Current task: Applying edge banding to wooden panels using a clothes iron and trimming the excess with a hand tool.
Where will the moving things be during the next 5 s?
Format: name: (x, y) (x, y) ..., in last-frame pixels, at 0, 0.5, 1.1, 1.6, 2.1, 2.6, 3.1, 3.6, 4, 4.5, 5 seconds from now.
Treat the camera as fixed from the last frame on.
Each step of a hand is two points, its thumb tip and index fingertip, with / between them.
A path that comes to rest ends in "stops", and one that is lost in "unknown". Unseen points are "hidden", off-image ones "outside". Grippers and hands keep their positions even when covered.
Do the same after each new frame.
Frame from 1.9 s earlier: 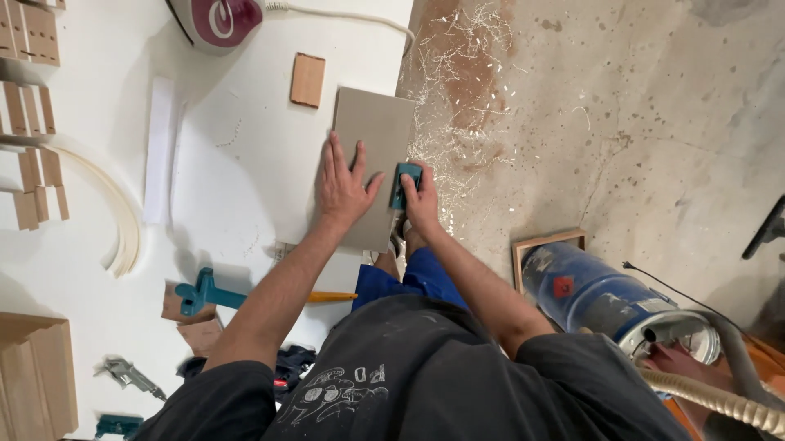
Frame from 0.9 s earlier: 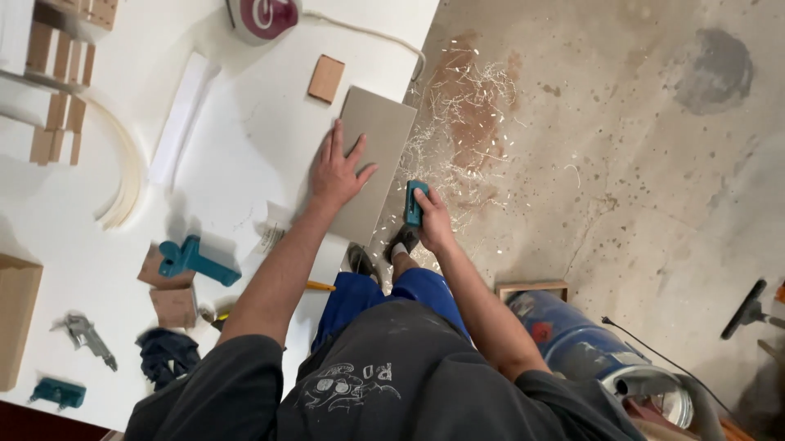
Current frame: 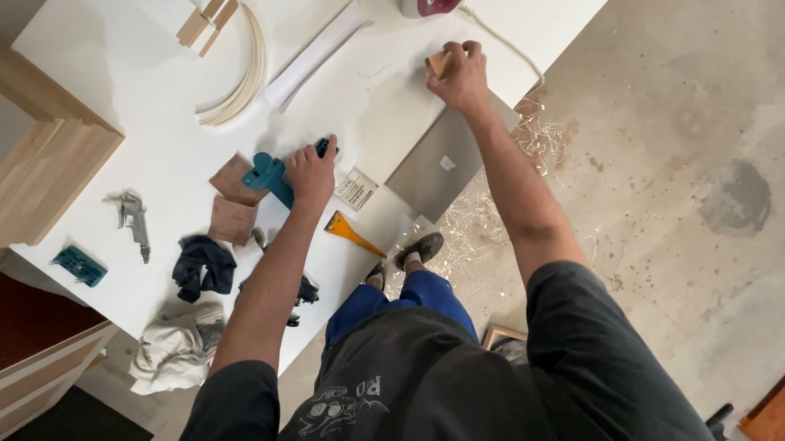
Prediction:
small wooden block: (439, 64) (443, 251) (449, 262) (432, 263) (431, 273) (468, 224) (443, 213) (510, 129) (522, 121) (496, 152) (458, 199)
pale piece of sandpaper: (356, 189) (379, 204) (435, 240) (431, 248) (436, 264) (467, 226) (446, 213) (511, 128) (524, 120) (497, 152) (460, 198)
left hand: (323, 162)/(333, 137) (365, 197)/(362, 190) (415, 227)/(409, 224) (415, 257)/(433, 245) (427, 275)/(425, 266) (467, 217)/(456, 186) (477, 142)/(474, 104) (474, 148)/(475, 111) stops
right hand: (431, 77)/(446, 48) (462, 231)/(432, 237) (431, 264)/(445, 243) (419, 280)/(443, 247) (417, 312)/(441, 242) (465, 233)/(474, 218) (434, 223)/(444, 213) (500, 138)/(504, 128) (511, 129)/(521, 119) (487, 164)/(489, 153) (451, 208)/(451, 204)

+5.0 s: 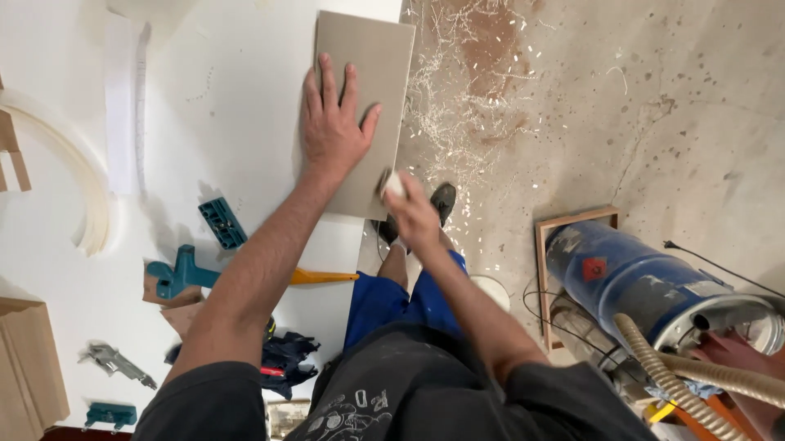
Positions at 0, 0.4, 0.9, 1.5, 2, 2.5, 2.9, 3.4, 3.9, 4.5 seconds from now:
small wooden block: (391, 185) (392, 161) (383, 181) (416, 59) (417, 35) (414, 41) (392, 182) (384, 185) (388, 136) (396, 117)
pale piece of sandpaper: (392, 184) (393, 161) (384, 181) (417, 56) (420, 32) (416, 38) (393, 181) (385, 184) (390, 134) (397, 116)
right hand: (389, 201)/(384, 197) (389, 183)/(388, 169) (384, 202)/(375, 193) (409, 73)/(415, 53) (404, 46)/(410, 29) (401, 56)/(399, 42) (386, 198)/(384, 186) (380, 203)/(377, 191) (383, 155)/(378, 147) (392, 138)/(411, 108)

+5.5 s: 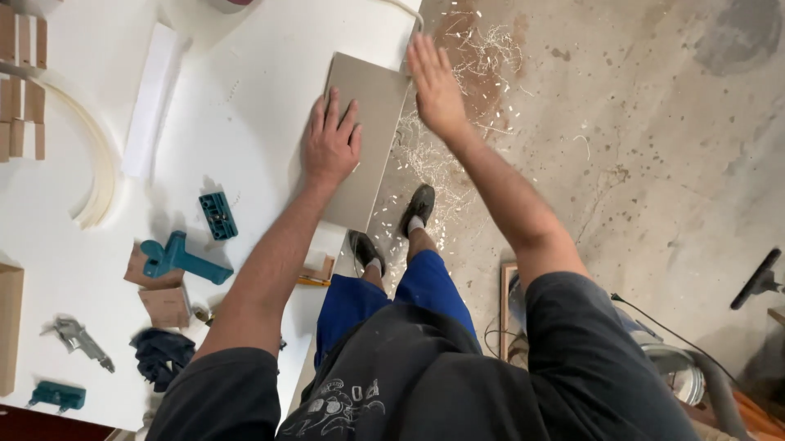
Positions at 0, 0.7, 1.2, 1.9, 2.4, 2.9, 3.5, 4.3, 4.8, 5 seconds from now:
grey rectangular panel: (355, 142) (355, 142) (456, 161) (358, 148) (351, 148) stops
teal edge trimmer: (218, 216) (218, 216) (218, 216) (210, 213) (293, 233) (382, 252) (374, 230) (491, 85) (422, 272) (377, 272)
curly edge banding offcut: hidden hidden hidden hidden hidden hidden hidden (375, 114) (381, 108) (440, 104)
left hand: (358, 125)/(355, 103) (352, 117)/(325, 87) (444, 196)/(442, 198) (236, 211)/(193, 196) (292, 216)/(292, 196) (356, 164)/(342, 138) (368, 141)/(350, 106) (368, 144)/(353, 105) (380, 137)/(379, 130) (437, 214)/(441, 170)
right hand: (434, 83)/(408, 48) (373, 175)/(379, 166) (479, 131)/(465, 135) (387, 135)/(387, 145) (340, 226)/(342, 207) (385, 242)/(391, 225) (374, 219)/(382, 206) (501, 73)/(503, 70) (419, 274)/(428, 253) (376, 276)/(383, 258)

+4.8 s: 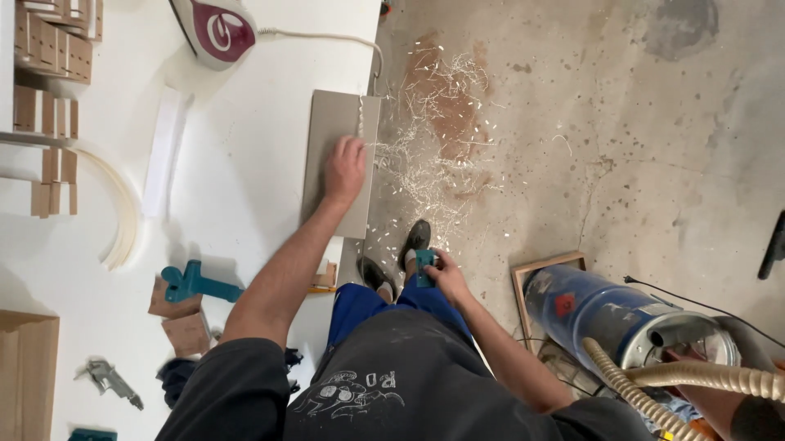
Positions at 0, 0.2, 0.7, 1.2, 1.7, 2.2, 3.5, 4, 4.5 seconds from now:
teal edge trimmer: (424, 267) (381, 271) (249, 246) (236, 241) stops
small wooden block: (324, 274) (320, 271) (309, 264) (310, 264) (345, 255) (345, 261) (385, 219) (369, 220) (375, 184)
pale piece of sandpaper: (321, 268) (317, 267) (305, 263) (308, 262) (344, 255) (348, 261) (385, 219) (370, 220) (376, 183)
curly edge banding offcut: (361, 123) (404, 103) hidden hidden hidden hidden hidden hidden hidden
left hand: (365, 149)/(363, 144) (421, 199)/(417, 160) (261, 239)/(247, 226) (255, 246)/(241, 222) (317, 284)/(314, 276) (343, 280)/(339, 264) (333, 201)/(324, 186) (357, 143)/(337, 114) (355, 147)/(337, 119)
right hand: (422, 269)/(428, 251) (381, 274)/(385, 257) (301, 284)/(299, 255) (317, 280)/(315, 269) (351, 270)/(339, 254) (338, 295)/(349, 265) (391, 221)/(390, 208) (364, 231)/(365, 217) (366, 190)/(363, 180)

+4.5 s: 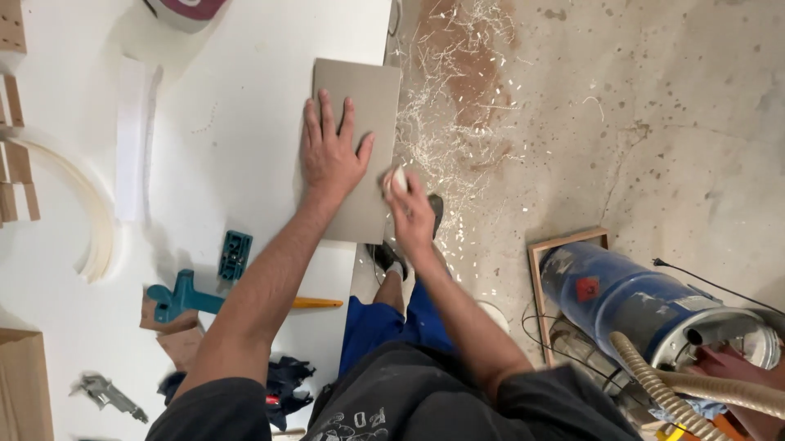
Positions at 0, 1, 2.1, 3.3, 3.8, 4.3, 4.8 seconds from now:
small wooden block: (396, 181) (403, 117) (386, 235) (341, 252) (334, 256) stops
pale piece of sandpaper: (397, 180) (405, 114) (388, 234) (344, 249) (332, 254) stops
yellow scraper: (307, 303) (307, 303) (307, 303) (307, 303) (371, 280) (381, 249) (399, 144)
right hand: (387, 193)/(383, 181) (400, 130)/(405, 107) (384, 248)/(379, 238) (312, 272)/(313, 272) (367, 291)/(367, 289) (379, 254)/(379, 267) (400, 142)/(394, 146)

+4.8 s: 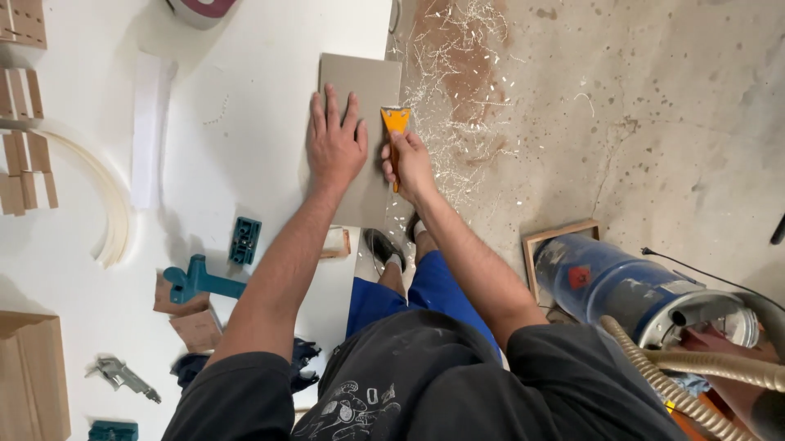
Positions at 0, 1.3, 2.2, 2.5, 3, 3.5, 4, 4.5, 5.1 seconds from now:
small wooden block: (335, 243) hidden (316, 246) (400, 240) (393, 217) (394, 216) (396, 176) (386, 208) (403, 90)
pale piece of sandpaper: (332, 240) hidden (314, 245) (400, 239) (395, 215) (395, 216) (397, 176) (389, 207) (405, 89)
yellow scraper: (395, 135) (332, 296) (321, 300) stops
left hand: (362, 120)/(354, 95) (456, 164)/(444, 147) (325, 159)/(318, 172) (334, 152)/(324, 140) (367, 139)/(341, 106) (365, 139)/(342, 110) stops
right hand: (396, 133)/(390, 136) (336, 305)/(329, 288) (317, 256)/(320, 247) (410, 234)/(401, 221) (390, 230)/(391, 219) (390, 227)/(386, 226) (392, 190)/(387, 185) (390, 222)/(379, 215) (400, 105)/(398, 92)

